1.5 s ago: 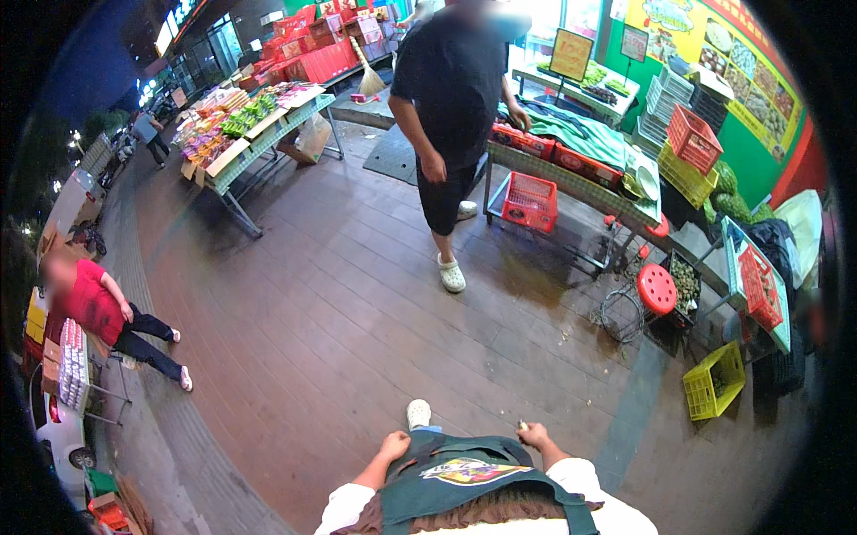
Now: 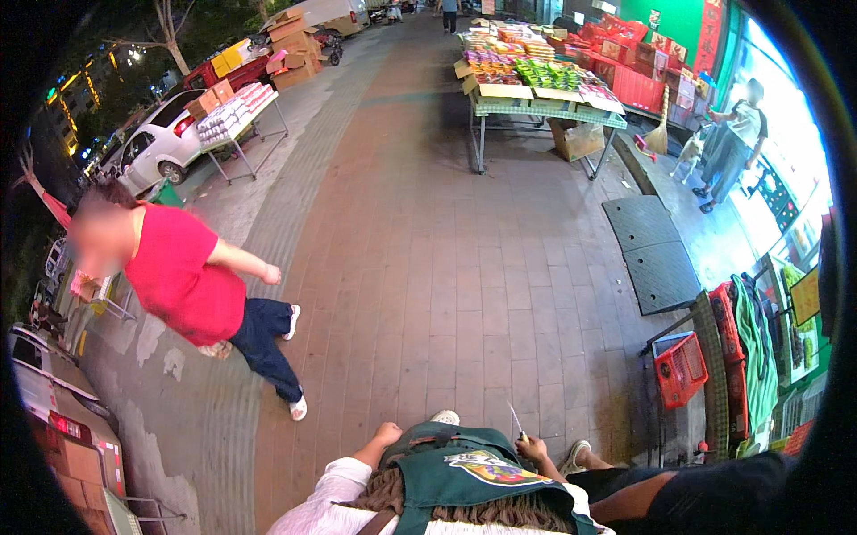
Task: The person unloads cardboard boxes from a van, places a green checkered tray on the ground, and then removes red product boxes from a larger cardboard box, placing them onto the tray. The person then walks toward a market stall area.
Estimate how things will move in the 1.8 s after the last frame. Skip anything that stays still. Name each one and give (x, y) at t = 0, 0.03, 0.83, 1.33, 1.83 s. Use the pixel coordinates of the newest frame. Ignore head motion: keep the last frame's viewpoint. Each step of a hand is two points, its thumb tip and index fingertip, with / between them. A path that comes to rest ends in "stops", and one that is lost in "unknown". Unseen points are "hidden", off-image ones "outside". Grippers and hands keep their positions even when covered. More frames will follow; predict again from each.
small knife: (518, 425) (519, 422) (520, 454) (493, 485) (453, 515)
left hand: (400, 432)/(400, 433) (401, 431)/(400, 433) (411, 418)/(410, 419) (425, 411)/(425, 409) (478, 391)/(475, 390)
right hand: (516, 445)/(520, 444) (515, 441)/(518, 441) (513, 472)/(518, 470) (481, 492)/(485, 494) (442, 511)/(442, 516)

